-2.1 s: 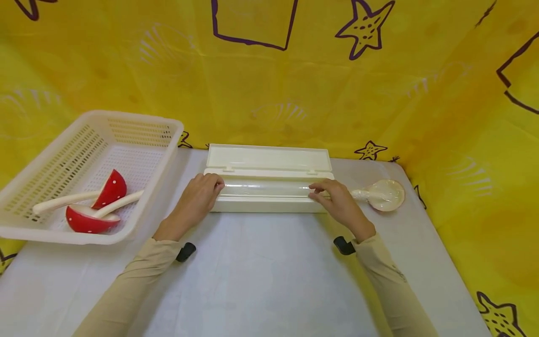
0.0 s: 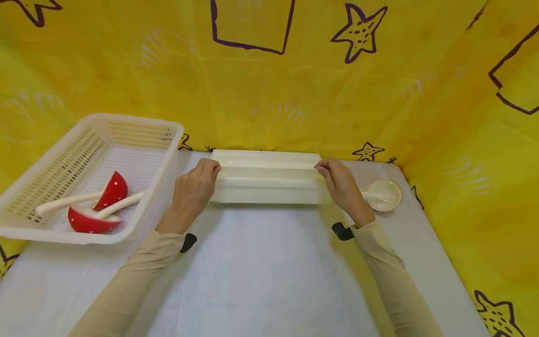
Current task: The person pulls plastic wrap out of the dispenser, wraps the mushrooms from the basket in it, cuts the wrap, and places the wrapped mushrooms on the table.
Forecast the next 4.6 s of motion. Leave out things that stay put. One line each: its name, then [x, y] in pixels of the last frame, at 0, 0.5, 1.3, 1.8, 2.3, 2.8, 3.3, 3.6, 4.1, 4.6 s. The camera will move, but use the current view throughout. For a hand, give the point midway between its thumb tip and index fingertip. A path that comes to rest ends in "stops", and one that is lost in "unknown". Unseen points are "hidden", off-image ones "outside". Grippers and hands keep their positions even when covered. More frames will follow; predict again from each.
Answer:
clear plastic wrap sheet: [268, 174] [268, 168] [270, 183] [269, 180] [271, 176] [271, 174] [270, 174] [273, 173] [273, 164] [273, 160]
left hand: [213, 168] [214, 162] [220, 176] [217, 176] [214, 166] [211, 164] [211, 167] [215, 164] [215, 153] [213, 142]
right hand: [315, 169] [315, 162] [316, 176] [320, 180] [323, 171] [326, 166] [325, 163] [328, 164] [327, 156] [326, 147]

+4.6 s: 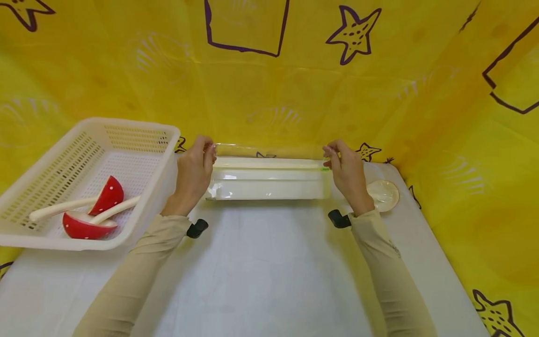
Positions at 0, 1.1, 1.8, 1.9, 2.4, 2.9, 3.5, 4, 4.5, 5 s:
clear plastic wrap sheet: [269, 162] [270, 155] [270, 151] [270, 150] [271, 145] [271, 140] [272, 136] [272, 146] [273, 176] [274, 207]
left hand: [209, 145] [207, 130] [205, 122] [205, 121] [202, 110] [199, 98] [193, 89] [189, 105] [183, 159] [179, 213]
right hand: [322, 148] [328, 136] [333, 129] [334, 128] [338, 118] [348, 106] [354, 99] [360, 119] [368, 165] [371, 212]

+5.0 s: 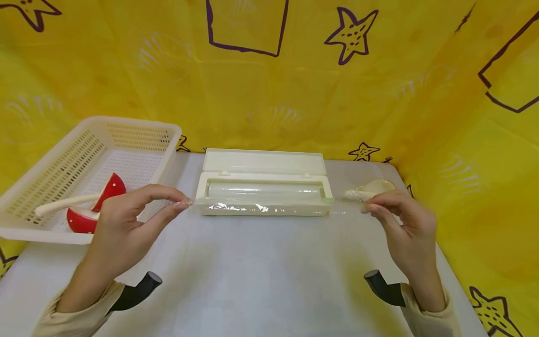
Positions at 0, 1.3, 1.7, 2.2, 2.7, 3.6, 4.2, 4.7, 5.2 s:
clear plastic wrap sheet: [272, 201] [266, 254] [264, 251] [265, 251] [264, 252] stops
red-capped mushroom ladle: [85, 220] [85, 220] [85, 220] [85, 220] [85, 220] [85, 220] [85, 220] [85, 220] [103, 213]
left hand: [181, 206] [197, 307] [200, 307] [204, 306] [204, 309] [192, 300] [130, 237] [101, 224] [82, 224]
right hand: [366, 207] [340, 299] [331, 299] [322, 301] [320, 299] stops

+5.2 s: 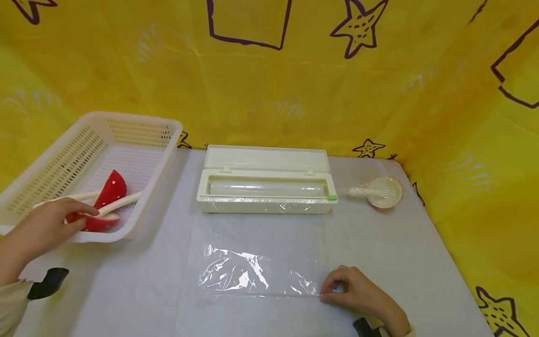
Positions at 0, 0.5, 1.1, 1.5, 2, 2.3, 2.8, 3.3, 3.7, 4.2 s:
red-capped mushroom ladle: [100, 216] [100, 217] [111, 204] [108, 193] [125, 194] [146, 203] [174, 222] [199, 232] [231, 238] [260, 245]
left hand: [83, 223] [78, 224] [85, 207] [79, 193] [92, 197] [112, 210] [143, 233] [177, 245] [216, 243] [252, 244]

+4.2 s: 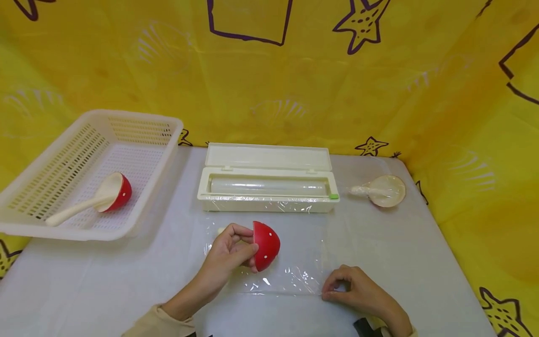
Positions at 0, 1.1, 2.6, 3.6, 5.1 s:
clear plastic wrap sheet: [268, 251] [266, 251] [265, 250] [267, 243] [269, 222]
red-capped mushroom ladle: [260, 244] [277, 237] [278, 235] [278, 235] [280, 225]
left hand: [253, 243] [277, 238] [213, 289] [206, 269] [228, 213]
right hand: [323, 299] [322, 299] [322, 298] [327, 283] [313, 212]

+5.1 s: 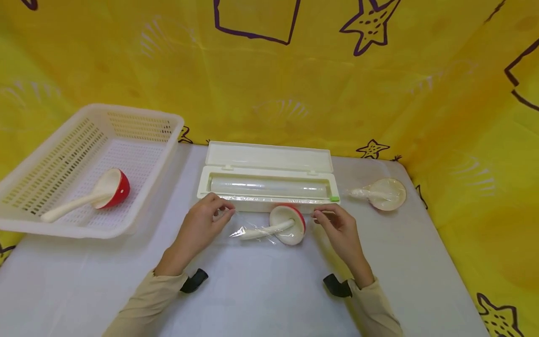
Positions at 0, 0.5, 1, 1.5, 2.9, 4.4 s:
clear plastic wrap sheet: [269, 224] [269, 226] [270, 225] [271, 222] [265, 223] [267, 200]
red-capped mushroom ladle: [280, 227] [281, 226] [280, 226] [279, 225] [277, 229] [285, 199]
left hand: [228, 214] [233, 214] [241, 222] [237, 216] [244, 243] [248, 202]
right hand: [314, 214] [311, 216] [319, 216] [320, 211] [289, 235] [286, 202]

